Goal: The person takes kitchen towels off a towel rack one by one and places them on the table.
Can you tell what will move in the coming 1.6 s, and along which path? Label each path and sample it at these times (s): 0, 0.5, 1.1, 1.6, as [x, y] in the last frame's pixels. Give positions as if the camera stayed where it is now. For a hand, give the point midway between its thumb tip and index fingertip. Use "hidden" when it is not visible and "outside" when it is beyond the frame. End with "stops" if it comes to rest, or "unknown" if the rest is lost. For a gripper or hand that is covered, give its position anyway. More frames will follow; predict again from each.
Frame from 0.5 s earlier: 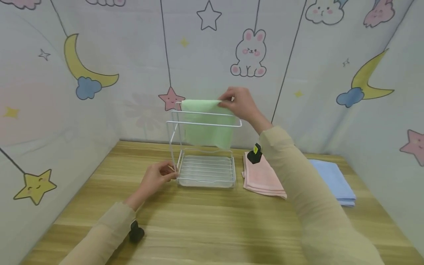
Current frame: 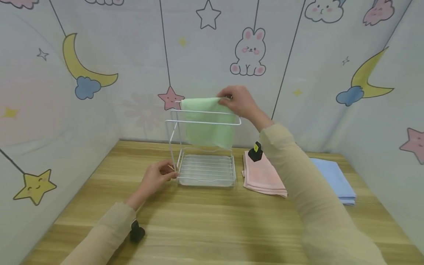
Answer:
light green towel: [208, 121] [212, 116] [218, 94] [242, 73]
right hand: [214, 102] [217, 92] [226, 69] [253, 40]

